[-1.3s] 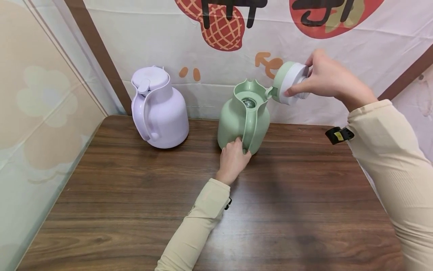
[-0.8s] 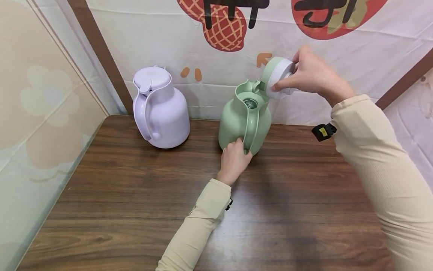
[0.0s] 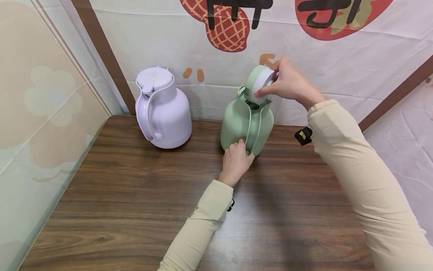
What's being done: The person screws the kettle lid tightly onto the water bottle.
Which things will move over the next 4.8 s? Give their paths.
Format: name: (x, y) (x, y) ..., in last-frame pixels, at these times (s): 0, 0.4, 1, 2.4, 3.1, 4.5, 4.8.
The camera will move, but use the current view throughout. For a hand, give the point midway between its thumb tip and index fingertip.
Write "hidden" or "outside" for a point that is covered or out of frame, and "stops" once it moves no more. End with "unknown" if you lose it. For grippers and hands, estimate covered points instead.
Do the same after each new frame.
green and white kettle lid: (259, 84) (258, 87) (257, 90) stops

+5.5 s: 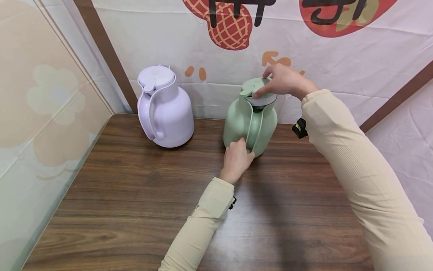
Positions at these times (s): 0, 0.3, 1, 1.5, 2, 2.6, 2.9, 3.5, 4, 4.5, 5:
right hand: (249, 86) (250, 86) (252, 86) (253, 86) (253, 89) (253, 89) (252, 92) (253, 93) (258, 89) (257, 93) (259, 97)

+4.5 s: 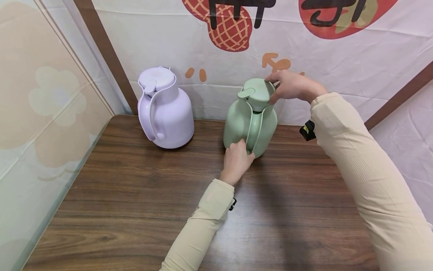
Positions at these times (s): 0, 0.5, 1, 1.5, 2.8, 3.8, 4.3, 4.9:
right hand: (257, 94) (259, 98) (264, 100) (259, 90) (260, 99) (258, 90) (261, 96) (263, 96)

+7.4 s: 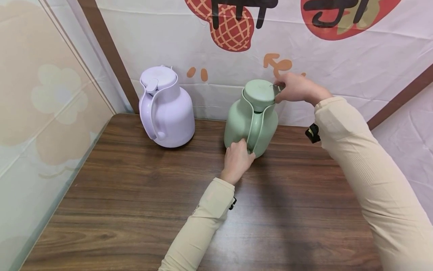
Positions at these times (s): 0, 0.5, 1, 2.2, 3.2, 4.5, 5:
right hand: (265, 96) (268, 97) (265, 97) (268, 93) (256, 93) (263, 101) (260, 93)

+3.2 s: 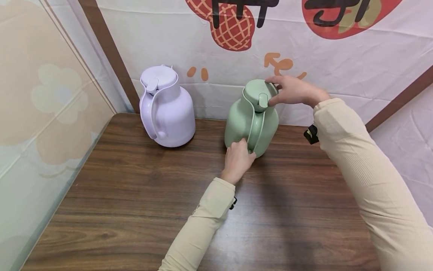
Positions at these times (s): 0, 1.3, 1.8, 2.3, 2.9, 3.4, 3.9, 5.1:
right hand: (257, 92) (263, 101) (260, 93) (260, 95) (264, 101) (260, 94) (257, 92) (264, 102)

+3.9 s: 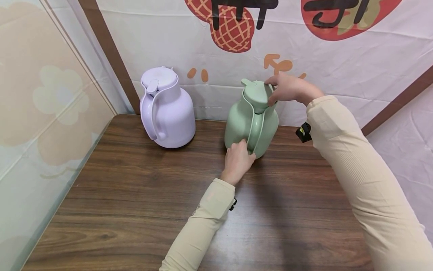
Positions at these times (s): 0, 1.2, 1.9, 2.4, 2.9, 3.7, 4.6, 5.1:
right hand: (257, 93) (264, 103) (258, 94) (261, 98) (262, 96) (262, 98) (269, 101) (270, 101)

